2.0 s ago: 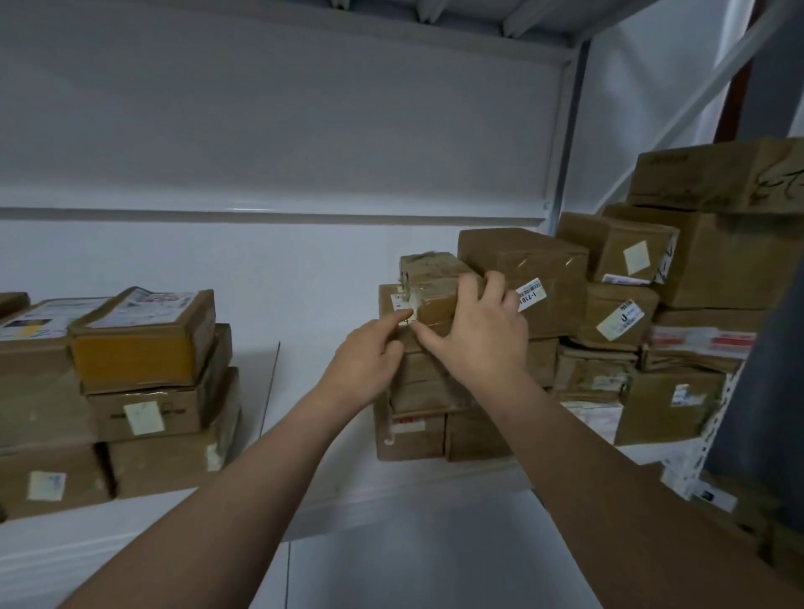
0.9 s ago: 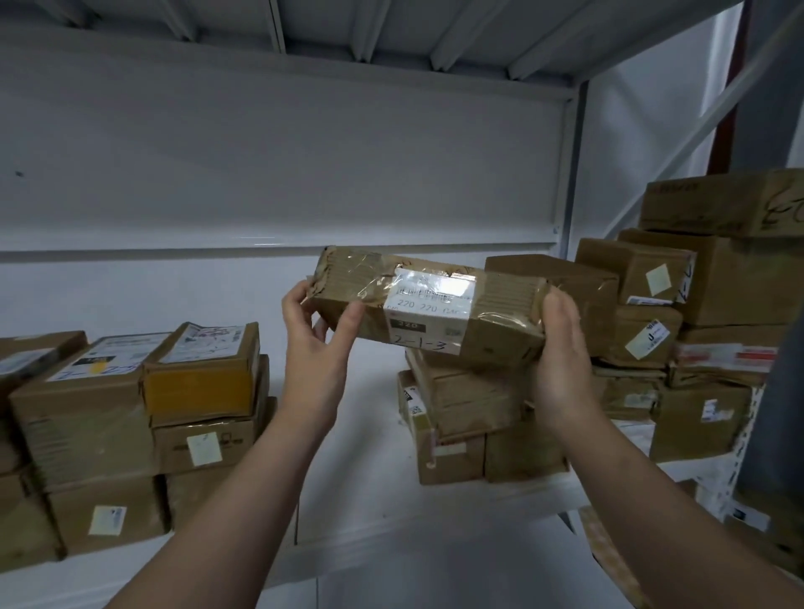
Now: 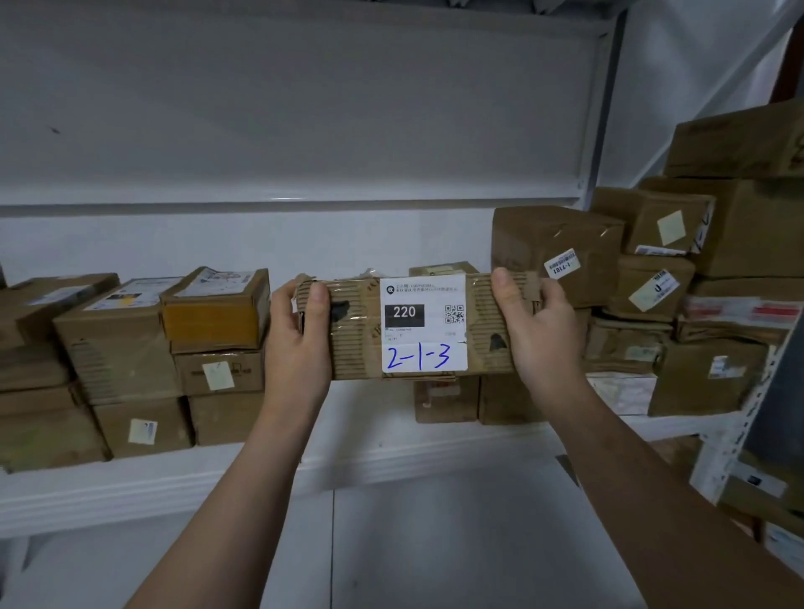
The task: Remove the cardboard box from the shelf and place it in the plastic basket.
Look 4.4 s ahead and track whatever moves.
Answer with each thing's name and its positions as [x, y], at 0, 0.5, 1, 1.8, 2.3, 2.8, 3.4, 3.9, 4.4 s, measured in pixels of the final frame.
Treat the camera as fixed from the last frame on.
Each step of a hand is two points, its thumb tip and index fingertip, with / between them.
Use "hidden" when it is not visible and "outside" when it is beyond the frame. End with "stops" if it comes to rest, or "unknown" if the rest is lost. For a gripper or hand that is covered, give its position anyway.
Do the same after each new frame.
narrow worn cardboard box marked 2-1-3: [421, 325] [417, 358] [342, 380] [310, 388] [306, 391] [304, 389] [305, 380] stops
long cardboard box marked 4-3-13: [443, 270] [443, 270] [443, 270] [443, 270] [443, 270] [443, 270] [443, 270] [462, 313] [468, 286]
left hand: [315, 286]/[318, 279] [306, 320]/[303, 309] [269, 395]/[267, 366] [248, 451]/[255, 422] [302, 451]/[315, 399] [293, 444]/[305, 419] [357, 389]/[351, 368] [437, 301]/[425, 302] [432, 318]/[418, 302]
right hand: [500, 274]/[506, 283] [495, 317]/[500, 299] [359, 430]/[374, 358] [286, 424]/[323, 391] [346, 397]/[349, 390] [331, 403]/[334, 395] [407, 372]/[399, 358] [488, 326]/[509, 294] [504, 302]/[510, 307]

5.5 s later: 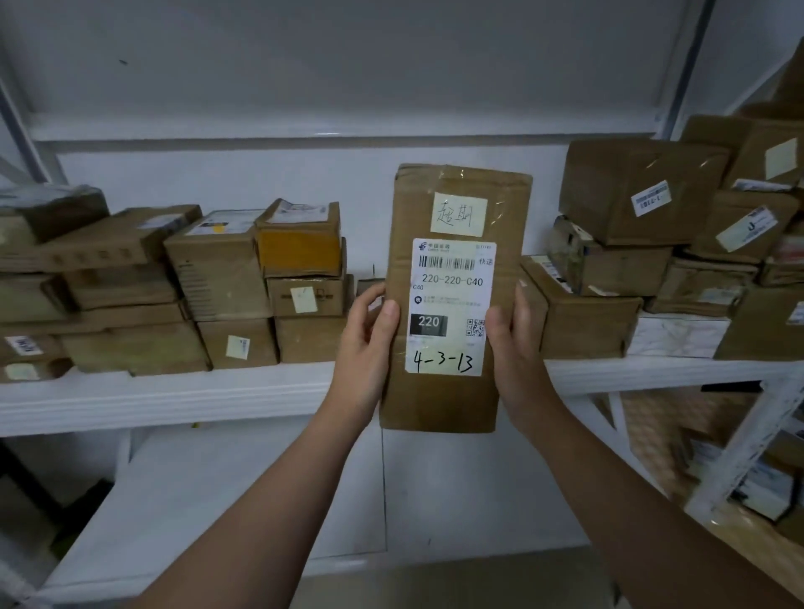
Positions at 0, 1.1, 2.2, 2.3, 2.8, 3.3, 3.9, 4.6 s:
long cardboard box marked 4-3-13: [450, 301] [511, 425] outside outside hidden outside outside outside
left hand: [392, 304]/[395, 286] [471, 452]/[458, 388] outside outside unknown
right hand: [485, 309]/[490, 280] [557, 431]/[560, 409] outside outside unknown

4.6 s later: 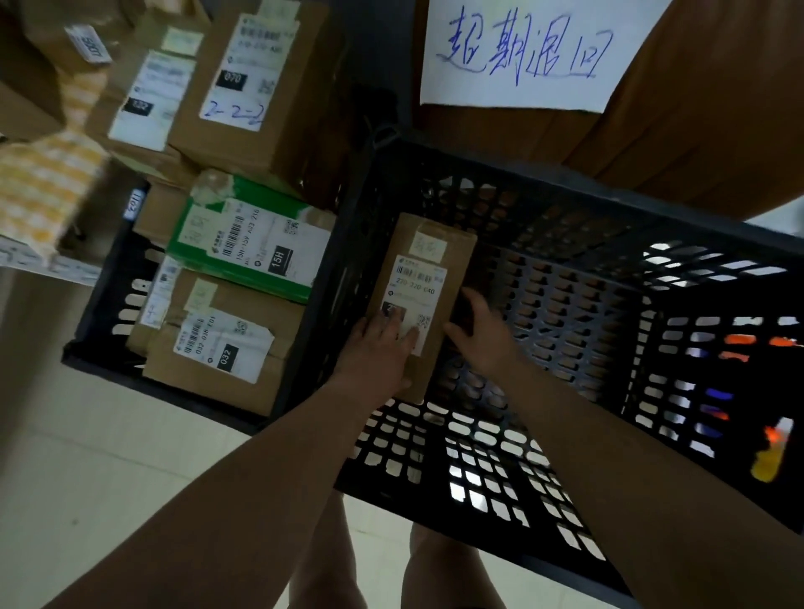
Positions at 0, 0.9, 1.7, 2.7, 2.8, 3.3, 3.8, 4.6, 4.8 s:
long cardboard box marked 4-3-13: [417, 301] outside hidden hidden hidden hidden hidden hidden hidden

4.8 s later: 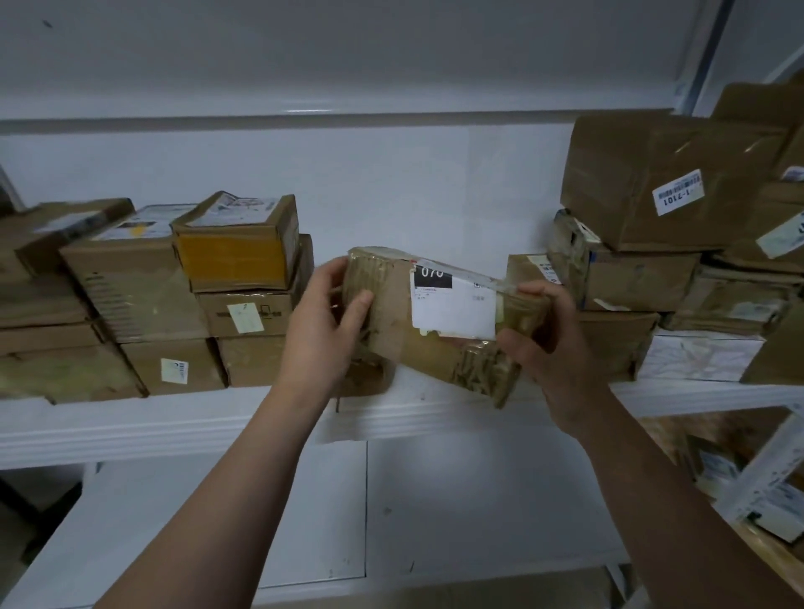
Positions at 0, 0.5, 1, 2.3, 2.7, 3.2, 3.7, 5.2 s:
cardboard box with red tape and 070 label: [440, 321] [364, 299] [341, 291] stops
cardboard box with large white 502 label: [668, 181] [668, 181] [668, 181] [672, 181] [665, 147] [657, 80] [660, 70] [499, 287]
left hand: [370, 291]/[358, 253] [299, 360]/[291, 316] [297, 344]/[292, 304] [712, 162]/[686, 80] [692, 142]/[659, 105] [700, 90]/[605, 115] [583, 134]/[577, 108] [553, 306]/[568, 149]
right hand: [498, 344]/[513, 289] [332, 329]/[378, 280] [324, 316]/[363, 261] [762, 178]/[789, 150] [791, 143]/[778, 116] [715, 128]/[768, 82] [764, 135]/[707, 121] [557, 277]/[648, 78]

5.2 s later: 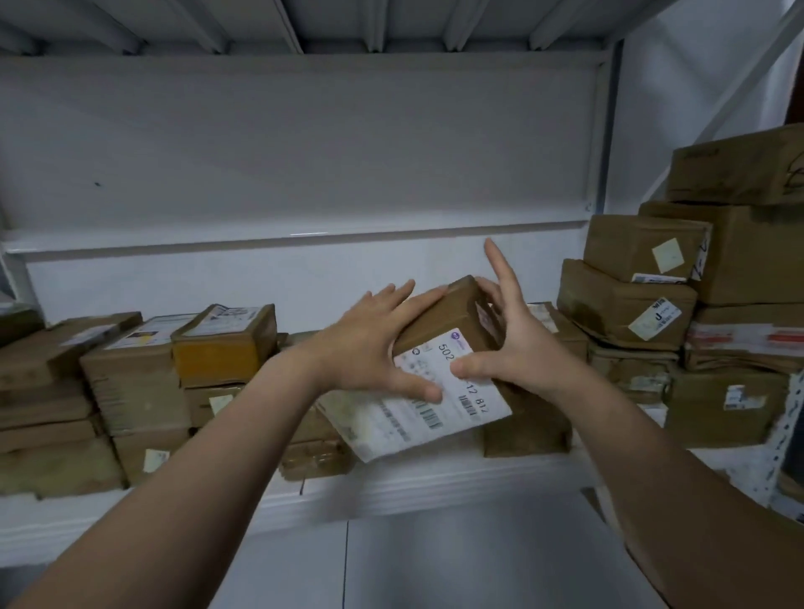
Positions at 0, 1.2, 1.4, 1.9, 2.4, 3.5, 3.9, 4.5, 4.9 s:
cardboard box with large white 502 label: [421, 374] [427, 344] [438, 362] [544, 557] outside hidden hidden hidden hidden
left hand: [443, 389]/[447, 279] [350, 351]/[350, 323] [349, 365]/[349, 335] [458, 607]/[466, 560] unknown
right hand: [442, 367]/[483, 239] [432, 351]/[437, 319] [437, 372]/[439, 339] outside/[585, 597] unknown

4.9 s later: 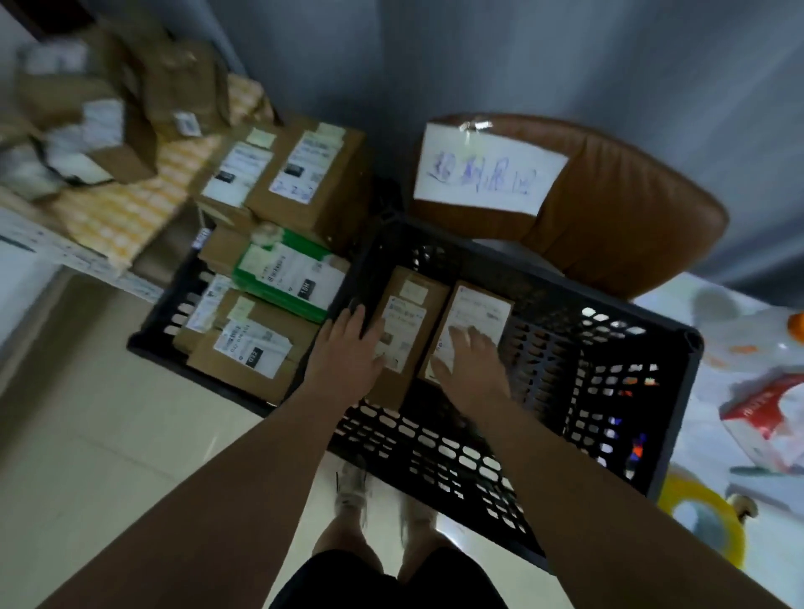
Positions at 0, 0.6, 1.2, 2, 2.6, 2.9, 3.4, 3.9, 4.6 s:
left hand: [385, 348]/[379, 307] outside unknown
right hand: [436, 353]/[454, 323] outside unknown

